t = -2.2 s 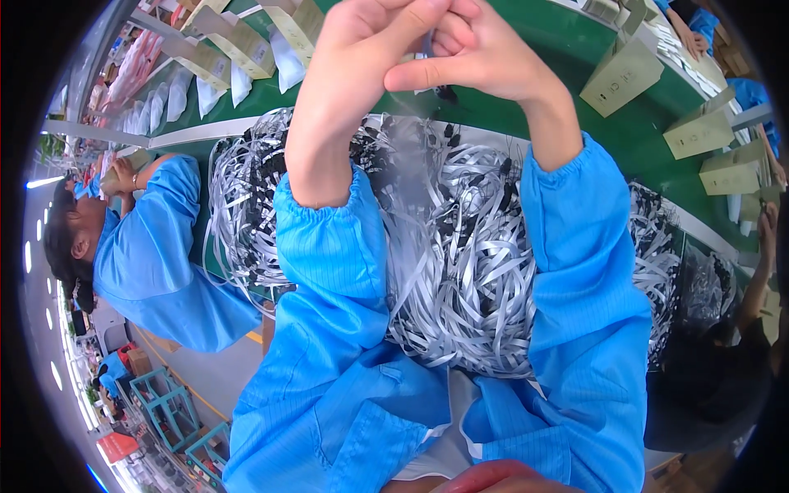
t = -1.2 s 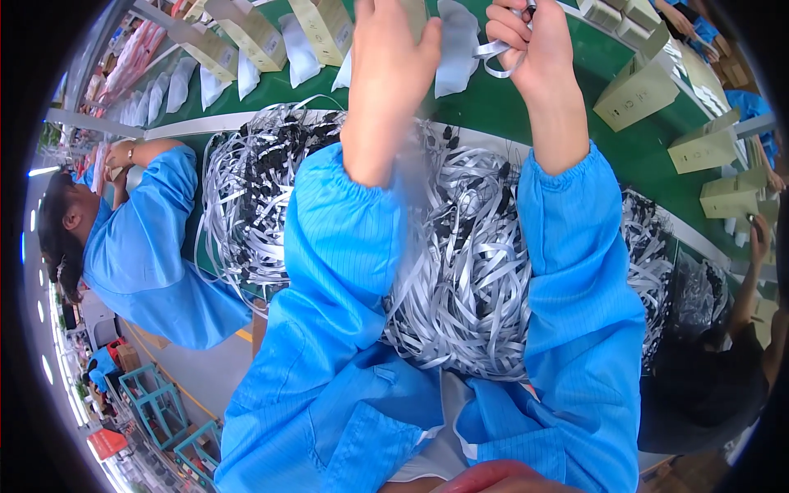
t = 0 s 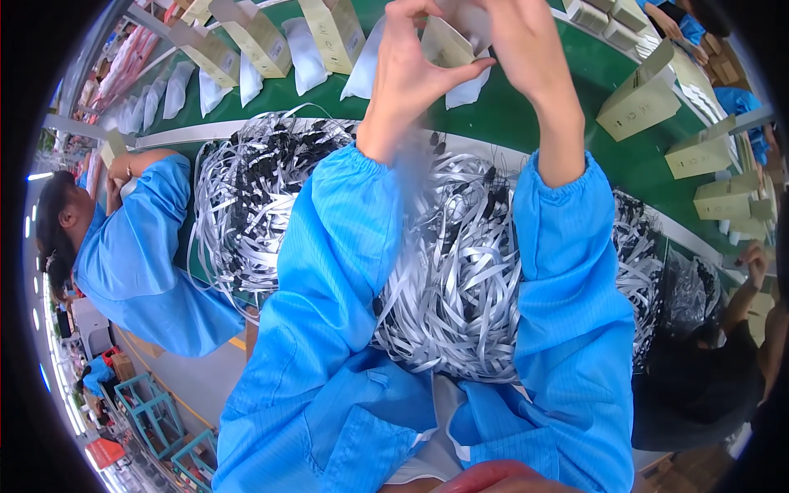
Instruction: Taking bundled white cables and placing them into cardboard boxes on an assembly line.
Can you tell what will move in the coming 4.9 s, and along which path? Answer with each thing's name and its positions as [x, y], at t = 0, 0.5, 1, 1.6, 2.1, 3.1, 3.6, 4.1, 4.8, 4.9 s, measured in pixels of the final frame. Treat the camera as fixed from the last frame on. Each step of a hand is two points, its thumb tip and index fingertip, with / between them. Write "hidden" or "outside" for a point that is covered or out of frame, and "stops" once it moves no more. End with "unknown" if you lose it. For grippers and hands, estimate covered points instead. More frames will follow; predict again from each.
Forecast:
silver-white lanyard cable: hidden hidden hidden hidden hidden hidden hidden outside [491, 20] [498, 25]
open beige cardboard box: [451, 35] [439, 18] [430, 15] [474, 18] [503, 14] outside outside outside outside outside
open beige cardboard box: [639, 101] [641, 103] [590, 8] [591, 9] [618, 11] [634, 7] [644, 21] outside [631, 56] [638, 70]
left hand: [482, 61]/[438, 11] [469, 31]/[399, 16] [463, 39]/[384, 16] [482, 55]/[419, 14] [516, 48]/outside [305, 31]/outside [302, 50]/outside [512, 28]/outside [522, 63]/outside [515, 71]/outside
right hand: outside [649, 85]/[692, 98] [624, 26]/[621, 11] [610, 35]/[595, 9] [640, 26]/[636, 16] [653, 49]/[648, 14] [672, 78]/[657, 27] [663, 46]/[665, 26] [674, 114]/[678, 85] [686, 126]/[691, 95]

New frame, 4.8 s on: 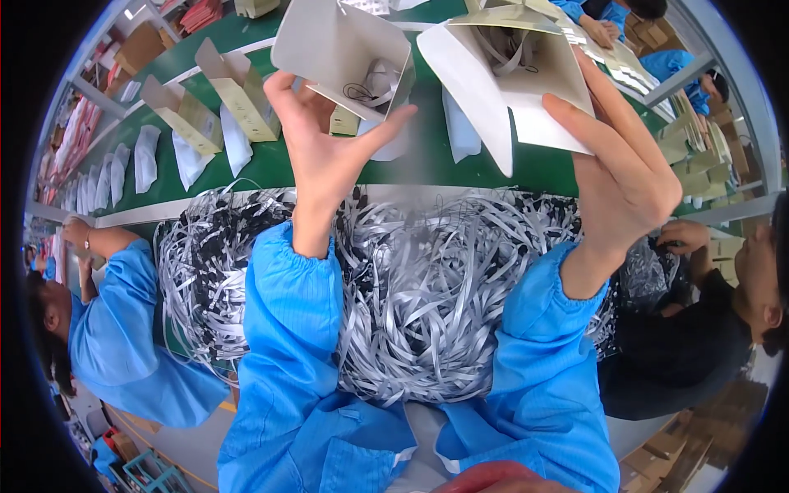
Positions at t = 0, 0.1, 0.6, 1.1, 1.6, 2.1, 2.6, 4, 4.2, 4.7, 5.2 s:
open beige cardboard box: [349, 55] [353, 56] [428, 101] [481, 109] [466, 167] [474, 125] [539, 119] stops
open beige cardboard box: [512, 80] [519, 94] [567, 98] [594, 160] stops
silver-white lanyard cable: hidden hidden hidden hidden hidden hidden [410, 209] [278, 232] [487, 186] [537, 170] [509, 181]
left hand: [410, 116]/[310, 62] [408, 122]/[319, 61] [419, 146]/[350, 62] [444, 176]/[411, 85] [369, 175]/[327, 123] [410, 196]/[418, 168] [411, 188]/[426, 170] [104, 187]/[101, 172] [123, 150]/[123, 136] [129, 159]/[131, 146] [430, 140]/[422, 99]
right hand: [566, 126]/[561, 97] [578, 135]/[575, 105] [588, 103]/[605, 98] [544, 212]/[555, 116] [470, 233]/[466, 195] [510, 129]/[519, 143] [536, 83]/[560, 57] [390, 278]/[393, 276] [458, 100]/[457, 108] [554, 117]/[540, 127] [617, 70]/[601, 100]

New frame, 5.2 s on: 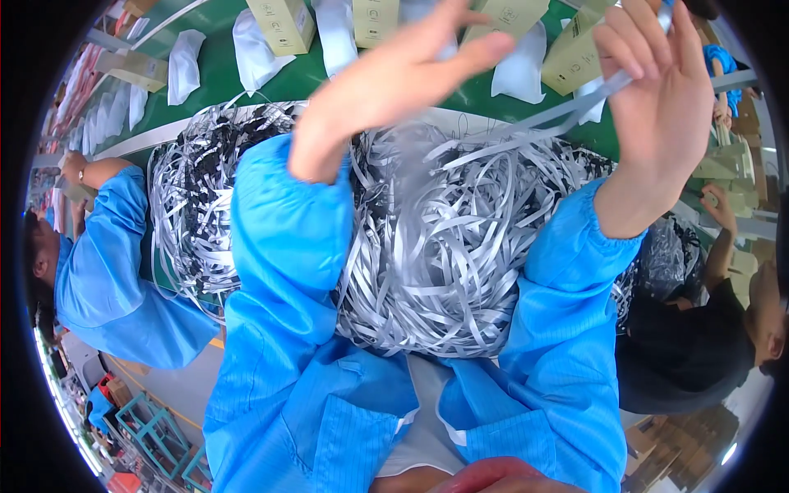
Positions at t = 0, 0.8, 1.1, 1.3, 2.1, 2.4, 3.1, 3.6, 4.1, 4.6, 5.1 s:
silver-white lanyard cable: [573, 108] [483, 60] [567, 34] [578, 38] hidden hidden hidden hidden hidden hidden hidden
silver-white lanyard cable: hidden hidden hidden hidden hidden [435, 130] outside [482, 73] [523, 84] [476, 26] outside
left hand: [481, 49]/[474, 8] outside [484, 5]/outside [512, 18]/[528, 17] [424, 162]/[444, 126] [435, 114]/[467, 70] [170, 36]/[148, 34] [402, 42]/[407, 18] [503, 68]/[491, 95] outside/[468, 27] outside/[479, 1]
right hand: [702, 30]/[687, 51] [432, 23]/[435, 39] outside outside outside outside [538, 24]/[518, 20] outside outside [462, 16]/[464, 15] outside

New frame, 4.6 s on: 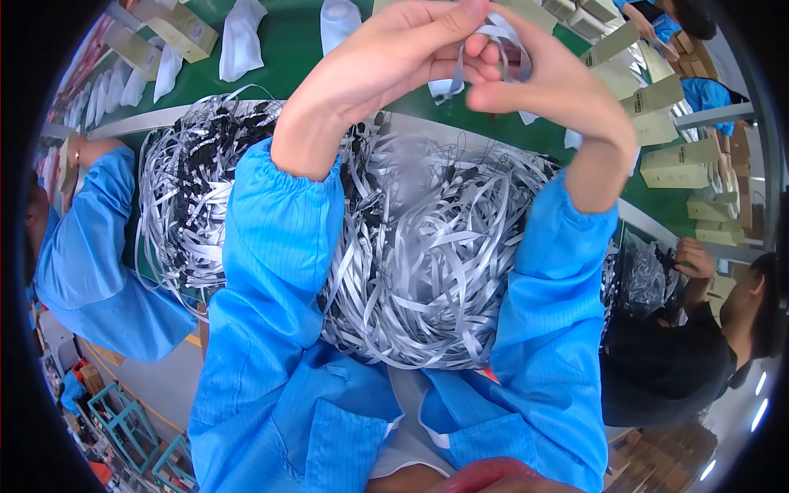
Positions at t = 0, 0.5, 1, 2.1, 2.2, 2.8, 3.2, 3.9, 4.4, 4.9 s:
silver-white lanyard cable: [493, 49] [528, 21] [614, 63] hidden hidden hidden hidden hidden hidden hidden
silver-white lanyard cable: hidden hidden hidden [421, 77] [400, 83] [510, 10] [515, 70] [439, 33] [541, 38] outside
left hand: [468, 11]/[486, 50] [479, 9]/[499, 26] [455, 158]/[461, 124] outside outside [148, 28]/[171, 16] outside/[465, 16] outside outside/[497, 17] [457, 88]/[445, 84]
right hand: [482, 38]/[482, 37] outside [658, 26]/[636, 27] [396, 86]/[374, 89] [386, 154]/[370, 156] [727, 91]/[694, 71] outside [417, 42]/[419, 46] outside/[547, 3] outside

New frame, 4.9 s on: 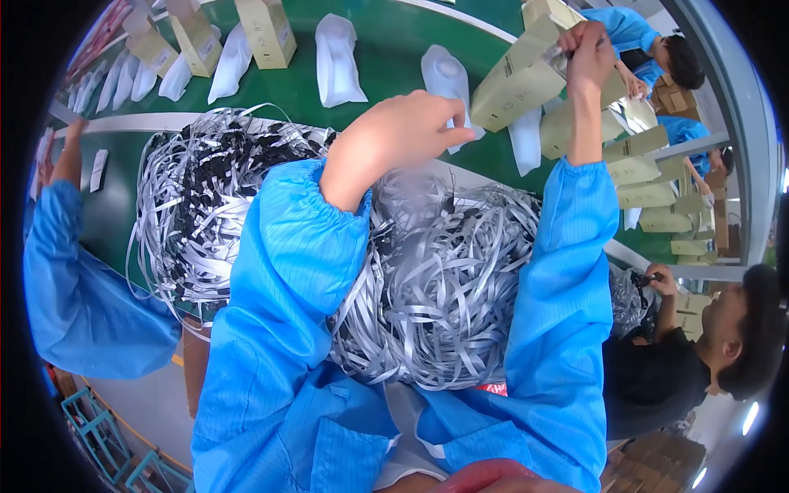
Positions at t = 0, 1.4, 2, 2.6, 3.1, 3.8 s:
left hand: [467, 132]/[453, 127] [425, 134]/[412, 128] [433, 149]/[415, 150] [432, 147]/[410, 140] [433, 129]/[407, 122] [450, 120]/[421, 120]
right hand: [599, 25]/[580, 33] [588, 90]/[588, 84] [621, 425]/[608, 403] [523, 458]/[525, 473] [512, 470]/[502, 487] [513, 470]/[478, 461]

